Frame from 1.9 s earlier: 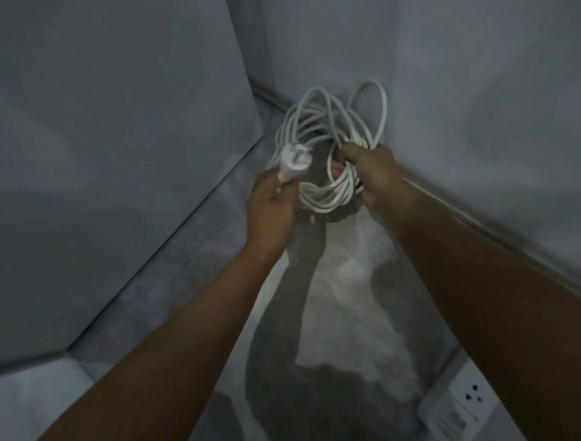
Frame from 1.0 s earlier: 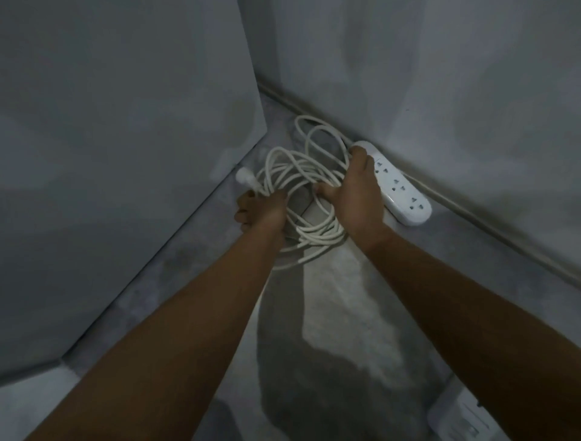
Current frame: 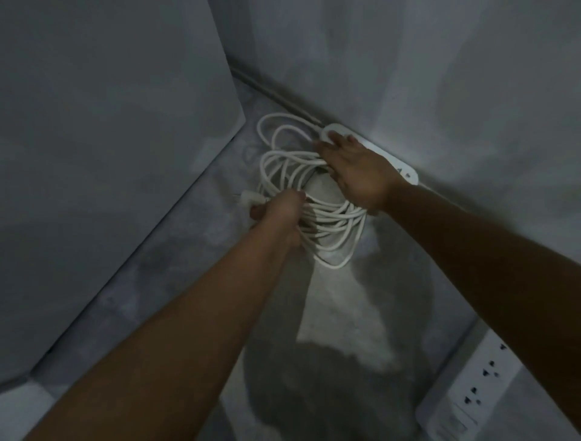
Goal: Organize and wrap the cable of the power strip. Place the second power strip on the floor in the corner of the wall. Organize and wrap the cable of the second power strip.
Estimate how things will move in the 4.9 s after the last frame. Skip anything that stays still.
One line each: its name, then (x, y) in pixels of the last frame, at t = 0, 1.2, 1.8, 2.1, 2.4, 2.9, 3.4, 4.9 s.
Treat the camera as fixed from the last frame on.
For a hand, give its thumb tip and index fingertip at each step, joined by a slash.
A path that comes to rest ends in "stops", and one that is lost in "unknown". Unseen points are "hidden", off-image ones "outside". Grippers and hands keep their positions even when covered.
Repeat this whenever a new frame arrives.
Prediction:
rectangular white power strip: (481, 382) (481, 382) (485, 409) outside outside outside (554, 277) outside
white power cord with plug: hidden outside outside outside hidden outside (457, 427) outside
left hand: (312, 193)/(287, 202) (326, 241)/(290, 210) outside/(433, 392) (504, 392)/(554, 335) (559, 320)/outside (484, 259)/(532, 228) (451, 283)/(431, 224) (447, 287)/(431, 251)
right hand: (337, 167)/(318, 141) (396, 258)/(396, 210) (500, 392)/(495, 334) outside outside (573, 322)/outside (548, 302)/outside outside

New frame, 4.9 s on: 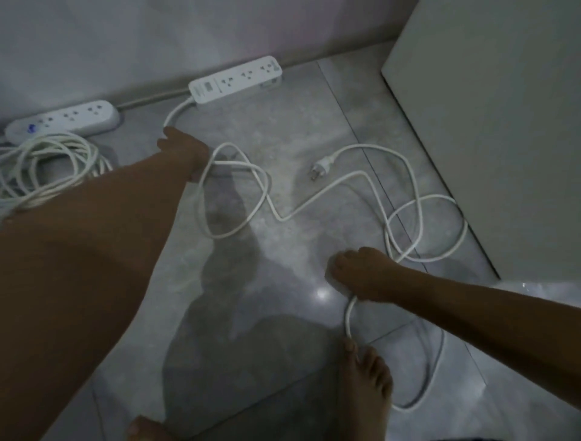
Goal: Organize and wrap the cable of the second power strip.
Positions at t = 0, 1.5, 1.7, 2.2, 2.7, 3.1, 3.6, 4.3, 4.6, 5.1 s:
white power cord with plug: (354, 205) (216, 168) (212, 173) (195, 149) (195, 148) (195, 149) (201, 154) (203, 148) (210, 152) (207, 146)
left hand: (186, 136)/(161, 130) (201, 133)/(213, 148) (245, 161)/(249, 180) (167, 152)/(142, 170) (111, 129)/(113, 134) (168, 124)/(178, 122) (157, 73)/(172, 77) (204, 167)/(199, 172) (139, 94)/(155, 103) (152, 128)/(159, 138)
right hand: (347, 274)/(333, 267) (184, 99)/(183, 108) (160, 73)/(156, 85) (188, 58)/(182, 72) (191, 74)/(191, 83) (189, 68)/(183, 81) (183, 113)/(181, 116) (180, 64)/(203, 71) (168, 113)/(185, 124) (179, 99)/(180, 100)

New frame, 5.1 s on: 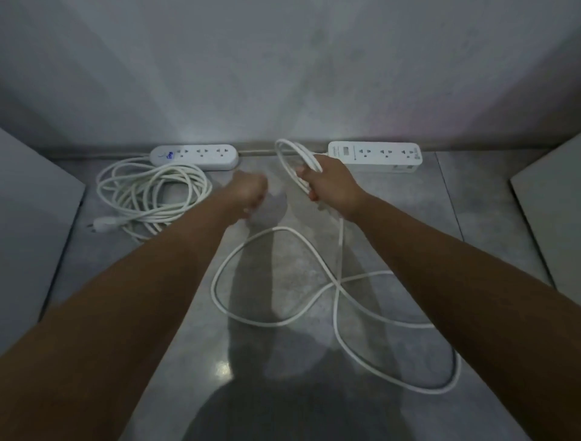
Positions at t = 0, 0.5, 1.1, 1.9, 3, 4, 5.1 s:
white power cord with plug: (336, 255) (331, 250) (329, 253) (296, 221) (319, 192) (302, 178) (294, 175)
left hand: (265, 184)/(266, 193) (259, 218)/(258, 226) (347, 314)/(354, 317) (253, 162)/(272, 161) (254, 293)/(246, 312) (319, 207)/(306, 179) (236, 256)/(235, 237)
right hand: (300, 168)/(302, 171) (305, 156)/(303, 160) (311, 131)/(306, 139) (297, 161)/(307, 175) (325, 121)/(318, 131) (288, 171)/(295, 171) (299, 138)/(301, 141)

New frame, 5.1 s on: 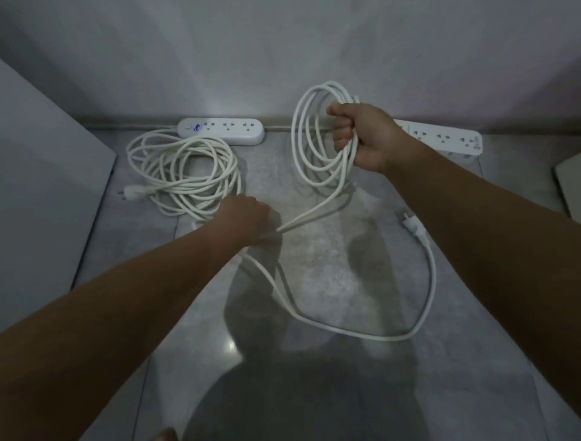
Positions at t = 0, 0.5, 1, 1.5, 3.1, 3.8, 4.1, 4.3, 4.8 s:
white power cord with plug: (323, 150) (330, 151) (328, 153) (320, 146) (320, 155) (328, 164) (341, 169) (333, 170) (339, 164)
left hand: (260, 231)/(258, 212) (253, 242)/(250, 228) (276, 136)/(277, 136) (281, 51)/(318, 105) (291, 70)/(320, 117) (310, 129)/(321, 128) (330, 126)/(339, 127) (323, 128)/(334, 127) (326, 122)/(336, 123)
right hand: (330, 111)/(334, 113) (337, 115)/(340, 119) (332, 121)/(334, 126) (305, 164)/(305, 158) (309, 162)/(306, 164) (367, 194)/(363, 221) (364, 207)/(364, 217) (400, 192)/(393, 177) (359, 153)/(347, 154)

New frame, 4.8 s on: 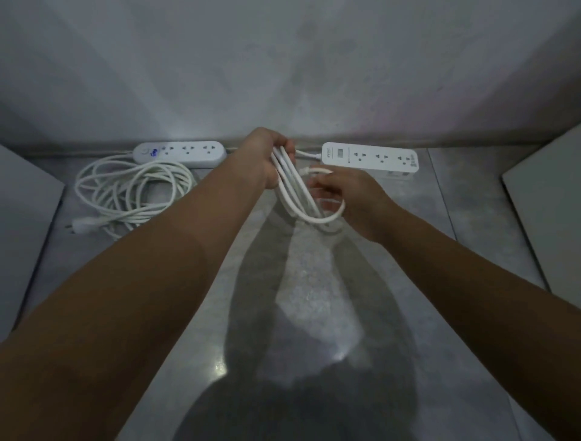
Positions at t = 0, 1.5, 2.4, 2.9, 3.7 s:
white power cord with plug: (300, 186) (288, 186) (312, 181) (314, 193) (316, 193)
left hand: (284, 145)/(293, 146) (273, 126)/(293, 167) (293, 209)/(291, 224) (307, 208)/(295, 168) (318, 210)/(303, 178)
right hand: (318, 174)/(306, 176) (279, 194)/(279, 198) (336, 172)/(349, 147) (339, 179)/(329, 166) (337, 193)/(343, 164)

